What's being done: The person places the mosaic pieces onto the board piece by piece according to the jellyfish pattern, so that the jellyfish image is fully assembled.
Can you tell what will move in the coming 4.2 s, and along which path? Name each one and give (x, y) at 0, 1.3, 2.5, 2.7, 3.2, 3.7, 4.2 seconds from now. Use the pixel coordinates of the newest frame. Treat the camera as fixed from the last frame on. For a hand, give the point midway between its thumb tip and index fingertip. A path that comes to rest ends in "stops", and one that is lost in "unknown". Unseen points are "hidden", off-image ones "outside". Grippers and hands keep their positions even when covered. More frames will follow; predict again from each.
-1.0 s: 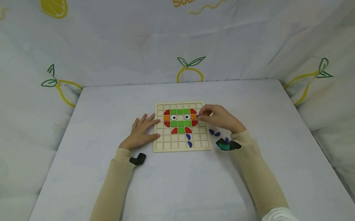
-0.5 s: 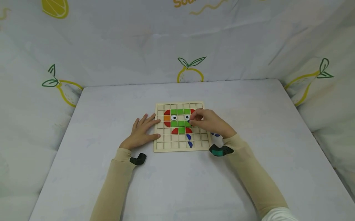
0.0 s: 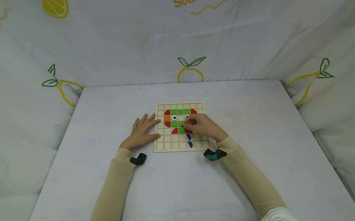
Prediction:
blue half-circle mosaic piece: (183, 126) (182, 138) stops
blue half-circle mosaic piece: (227, 140) (227, 140) (227, 140) (227, 140) (227, 140) (219, 137) (196, 133)
right hand: (188, 127) (185, 137) (217, 123) (224, 128) (231, 143) (223, 140) (200, 138)

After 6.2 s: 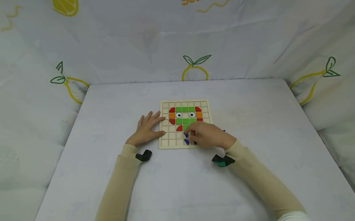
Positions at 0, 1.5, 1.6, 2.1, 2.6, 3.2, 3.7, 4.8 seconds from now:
blue half-circle mosaic piece: (217, 129) (217, 129) (216, 130) (218, 129) (212, 123) (191, 121) (182, 131) (178, 135)
right hand: (192, 138) (221, 131) (220, 132) (221, 131) (216, 124) (196, 124) (185, 131) (181, 135)

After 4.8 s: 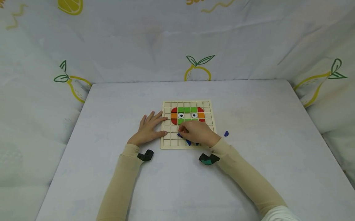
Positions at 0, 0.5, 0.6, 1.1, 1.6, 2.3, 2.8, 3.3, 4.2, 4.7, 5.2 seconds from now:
blue half-circle mosaic piece: (226, 134) (226, 134) (226, 134) (226, 134) (226, 134) (226, 134) (226, 134) (226, 134) (224, 128) (208, 122) (192, 128)
right hand: (183, 135) (183, 135) (183, 135) (183, 134) (187, 127) (213, 124) (229, 126) (232, 132) (228, 131) (212, 124) (195, 131)

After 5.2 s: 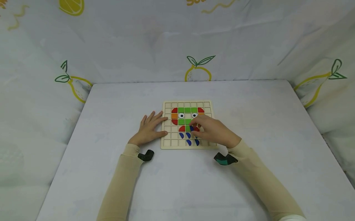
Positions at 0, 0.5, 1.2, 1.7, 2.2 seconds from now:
blue half-circle mosaic piece: (192, 128) (184, 136) (181, 141) (181, 142) hidden
right hand: (195, 131) (187, 139) (184, 144) (184, 145) unknown

